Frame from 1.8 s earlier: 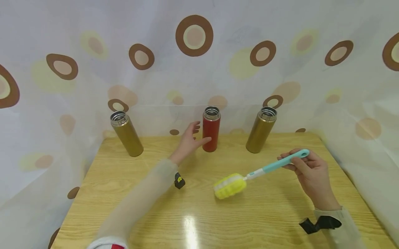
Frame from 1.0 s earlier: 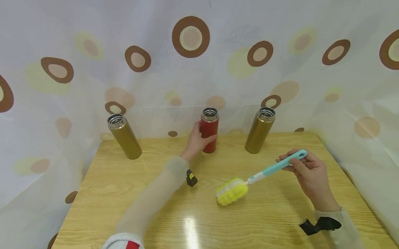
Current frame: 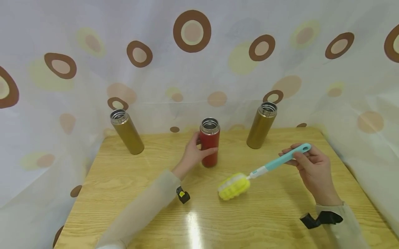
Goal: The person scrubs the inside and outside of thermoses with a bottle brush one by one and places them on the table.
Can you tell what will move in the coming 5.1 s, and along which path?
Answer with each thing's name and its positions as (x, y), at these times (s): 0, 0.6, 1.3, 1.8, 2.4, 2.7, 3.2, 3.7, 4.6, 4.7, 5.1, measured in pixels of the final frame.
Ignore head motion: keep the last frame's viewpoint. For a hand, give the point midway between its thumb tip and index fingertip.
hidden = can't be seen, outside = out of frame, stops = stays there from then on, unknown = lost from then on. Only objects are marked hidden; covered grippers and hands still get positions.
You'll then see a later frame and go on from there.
red thermos: (209, 142) (208, 156) (209, 163) (209, 165) (209, 167) (209, 168) (209, 168) (209, 168) stops
bottle brush with yellow sponge and teal handle: (262, 171) (265, 171) (274, 151) (269, 126) (262, 127) (259, 127) (248, 125) (239, 125) (232, 126) (233, 125) (239, 124)
left hand: (217, 139) (215, 153) (215, 160) (215, 161) (216, 163) (216, 163) (216, 164) (216, 164) (215, 164) (216, 163) (216, 160)
right hand: (293, 149) (298, 148) (320, 129) (320, 107) (308, 104) (301, 104) (281, 99) (263, 99) (251, 101) (252, 102) (263, 100)

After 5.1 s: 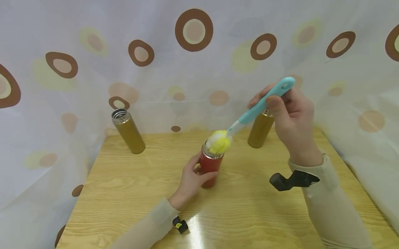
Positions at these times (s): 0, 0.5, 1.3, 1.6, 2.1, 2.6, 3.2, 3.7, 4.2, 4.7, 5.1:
red thermos: (211, 164) (206, 158) (204, 160) (204, 160) (203, 159) (203, 158) (207, 157) (206, 159) (202, 161) stops
bottle brush with yellow sponge and teal handle: (241, 122) (240, 128) (235, 134) (232, 138) (230, 140) (229, 142) (217, 152) (216, 154) (226, 151) (225, 152) (216, 158)
left hand: (217, 159) (214, 158) (212, 160) (212, 159) (210, 158) (210, 158) (213, 156) (211, 158) (207, 160) stops
right hand: (265, 98) (266, 102) (259, 107) (257, 110) (256, 117) (255, 123) (243, 136) (241, 141) (258, 135) (257, 137) (246, 146)

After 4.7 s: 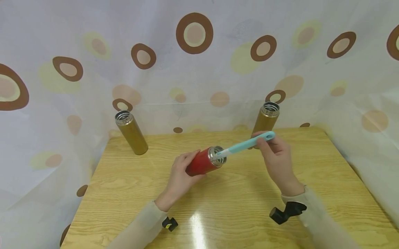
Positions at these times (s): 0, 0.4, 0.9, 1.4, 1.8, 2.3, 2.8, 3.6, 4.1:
red thermos: (203, 162) (203, 162) (199, 163) (197, 164) (198, 164) (198, 162) (197, 159) (197, 160) (194, 160)
bottle brush with yellow sponge and teal handle: (226, 152) (217, 158) (227, 152) (219, 157) (213, 160) (218, 157) (225, 150) (209, 159) (220, 152)
left hand: (208, 161) (208, 162) (205, 162) (203, 163) (204, 162) (203, 161) (202, 158) (203, 159) (199, 159)
right hand: (257, 138) (247, 147) (261, 139) (253, 146) (245, 152) (253, 146) (262, 138) (238, 154) (254, 142)

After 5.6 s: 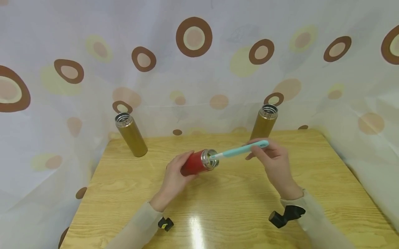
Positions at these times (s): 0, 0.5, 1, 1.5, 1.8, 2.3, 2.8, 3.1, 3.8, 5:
bottle brush with yellow sponge and teal handle: (219, 156) (211, 161) (222, 155) (211, 161) (210, 163) (222, 156) (212, 161) (211, 162) (213, 160) (220, 158)
right hand: (252, 145) (240, 153) (256, 143) (240, 153) (242, 152) (256, 143) (242, 151) (242, 151) (245, 149) (245, 149)

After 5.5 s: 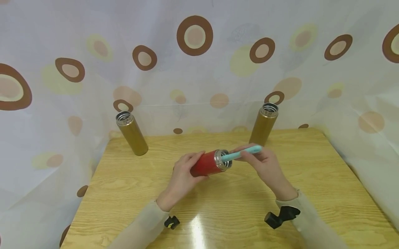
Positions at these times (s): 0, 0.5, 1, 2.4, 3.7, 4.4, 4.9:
red thermos: (207, 164) (203, 163) (202, 163) (196, 161) (190, 161) (187, 158) (186, 156)
bottle brush with yellow sponge and teal handle: (218, 160) (226, 157) (234, 155) (239, 151) (242, 150) (242, 147) (242, 146)
left hand: (211, 162) (208, 162) (207, 163) (201, 161) (195, 160) (193, 157) (191, 155)
right hand: (241, 151) (256, 146) (264, 143) (271, 137) (275, 138) (276, 137) (283, 138)

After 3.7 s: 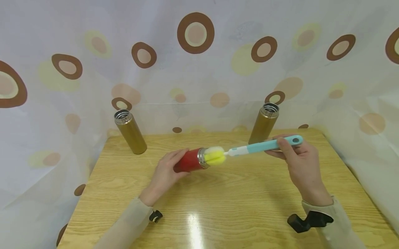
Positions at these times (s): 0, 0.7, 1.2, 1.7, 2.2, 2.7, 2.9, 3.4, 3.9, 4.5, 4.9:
red thermos: (189, 160) (186, 158) (185, 155) (180, 154) (181, 157) (183, 155) (183, 153) (185, 153) (187, 155) (193, 157) (188, 152)
bottle brush with yellow sponge and teal handle: (243, 150) (242, 147) (243, 147) (262, 136) (259, 142) (252, 144) (252, 147) (251, 150) (253, 144) (258, 134) (260, 138)
left hand: (194, 160) (193, 157) (191, 155) (186, 155) (187, 157) (189, 155) (189, 154) (190, 153) (195, 156) (197, 157) (194, 153)
right hand: (276, 138) (277, 138) (284, 139) (304, 131) (301, 133) (294, 134) (294, 135) (295, 137) (300, 133) (304, 129) (304, 131)

